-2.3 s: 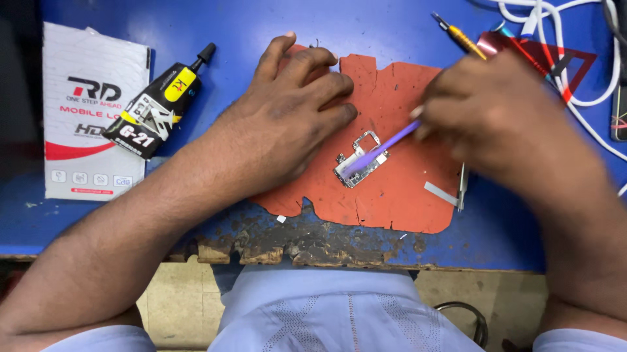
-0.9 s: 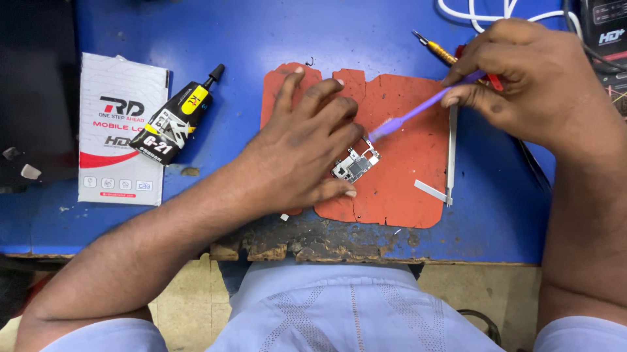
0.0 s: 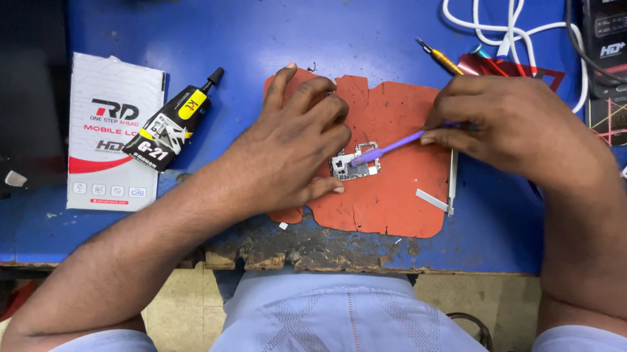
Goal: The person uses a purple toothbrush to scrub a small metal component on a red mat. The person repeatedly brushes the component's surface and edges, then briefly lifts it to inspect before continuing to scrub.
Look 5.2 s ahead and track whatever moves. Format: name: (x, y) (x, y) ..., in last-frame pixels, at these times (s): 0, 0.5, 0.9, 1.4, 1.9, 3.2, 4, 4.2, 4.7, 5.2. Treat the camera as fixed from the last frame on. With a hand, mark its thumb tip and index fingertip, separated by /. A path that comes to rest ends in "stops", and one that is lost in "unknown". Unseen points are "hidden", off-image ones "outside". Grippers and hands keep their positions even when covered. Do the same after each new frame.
purple toothbrush: (404, 142) (381, 162) (405, 149) (378, 163) (395, 159) (385, 164) (403, 151) (381, 161) (388, 160) (398, 164)
left hand: (336, 192)/(332, 142) (312, 138)/(328, 125) (310, 120)/(323, 112) (309, 120)/(321, 110) (316, 127)/(323, 114) (317, 129)/(323, 120) (320, 130)/(324, 124) (320, 131)/(326, 121) (320, 130)/(322, 124) (322, 133)/(322, 126)
right hand: (423, 147)/(428, 132) (405, 167)/(426, 151) (428, 162)/(434, 143) (409, 172)/(433, 156) (414, 169)/(428, 150) (420, 169)/(430, 155) (426, 163)/(437, 146) (415, 172)/(432, 157) (421, 169)/(429, 153) (423, 176)/(431, 159)

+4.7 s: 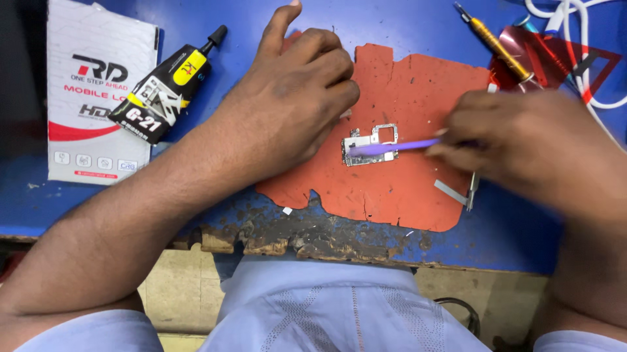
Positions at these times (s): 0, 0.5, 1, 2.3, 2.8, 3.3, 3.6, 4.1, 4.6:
purple toothbrush: (407, 146) (418, 151) (392, 148) (414, 128) (399, 144) (388, 146) (386, 148) (436, 115) (464, 80)
left hand: (335, 107)/(337, 101) (337, 111)/(338, 103) (335, 111)/(339, 99) (338, 111)/(339, 99) (336, 111)/(341, 99) (336, 110)/(337, 100) (336, 112)/(339, 100) (335, 111)/(337, 101) (338, 159)/(365, 125)
right hand: (443, 158)/(453, 141) (446, 165)/(456, 147) (430, 161)/(450, 145) (438, 142)/(463, 127) (434, 158)/(456, 143) (421, 155)/(450, 144) (418, 155)/(449, 146) (468, 128)/(479, 105) (499, 87)/(513, 59)

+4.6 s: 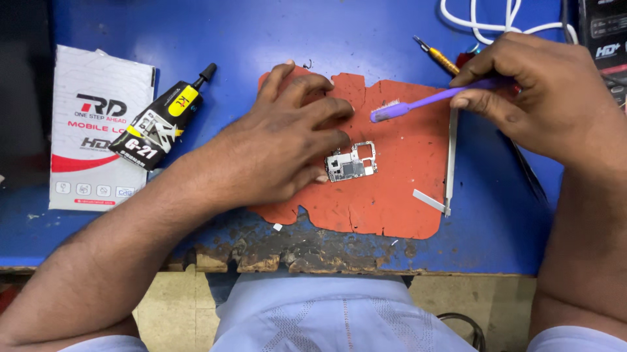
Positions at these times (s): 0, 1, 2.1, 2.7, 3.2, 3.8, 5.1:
purple toothbrush: (427, 101) (376, 156) (390, 137) (393, 144) (381, 166) (373, 166) (388, 145)
left hand: (320, 176)/(342, 145) (324, 176)/(347, 134) (329, 176)/(345, 144) (333, 175)/(349, 144) (330, 174)/(346, 144) stops
right hand: (457, 105)/(465, 82) (401, 141)/(421, 118) (398, 122)/(416, 110) (406, 134)/(422, 124) (413, 140)/(426, 131) (422, 138)/(427, 132) (412, 131)/(426, 119)

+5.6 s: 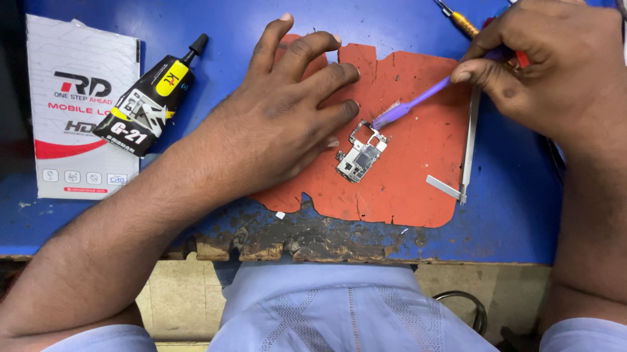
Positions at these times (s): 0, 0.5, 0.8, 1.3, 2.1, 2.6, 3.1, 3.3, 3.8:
purple toothbrush: (424, 96) (422, 102) (404, 125) (405, 123) (405, 124) (398, 127) (401, 124) (400, 127) (382, 141)
right hand: (463, 73)/(483, 62) (452, 77)/(473, 66) (427, 114)/(452, 81) (427, 114)/(454, 82) (430, 113)/(454, 83) (434, 123)/(445, 88) (439, 109)/(431, 92) (438, 111)/(430, 102) (453, 121)/(432, 120)

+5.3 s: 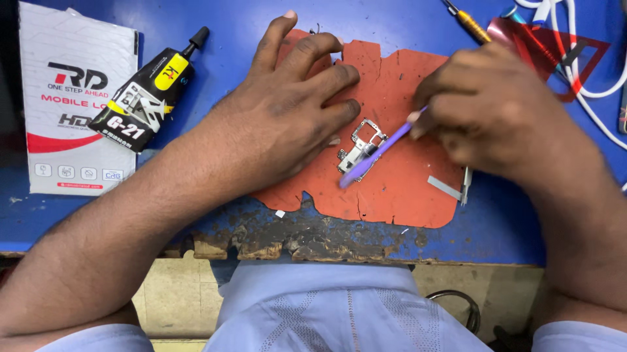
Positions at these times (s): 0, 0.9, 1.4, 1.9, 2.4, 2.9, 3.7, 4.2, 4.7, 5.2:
purple toothbrush: (386, 146) (392, 148) (413, 118) (390, 142) (387, 137) (411, 115) (390, 139) (386, 136) (401, 118) (388, 138)
right hand: (450, 118)/(438, 124) (460, 121)/(449, 123) (450, 108)/(447, 103) (462, 126)/(442, 123) (458, 119)/(437, 121) (449, 104)/(447, 103) (463, 127)/(443, 121) (455, 114)/(440, 119) (446, 106)/(436, 108) (452, 126)/(435, 120)

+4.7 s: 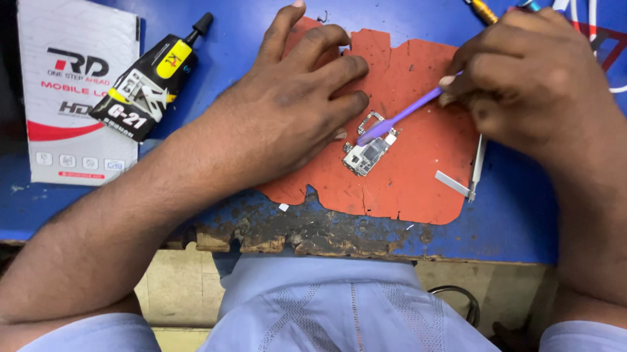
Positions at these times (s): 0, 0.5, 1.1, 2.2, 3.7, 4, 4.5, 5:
purple toothbrush: (409, 110) (395, 131) (399, 129) (403, 125) (403, 136) (408, 124) (413, 119) (392, 138)
right hand: (457, 99)/(446, 100) (461, 119)/(444, 113) (461, 124)/(439, 111) (463, 104)/(460, 106) (478, 118)/(462, 120) (469, 101)/(450, 103) (466, 97)/(454, 103) (461, 112)/(451, 114)

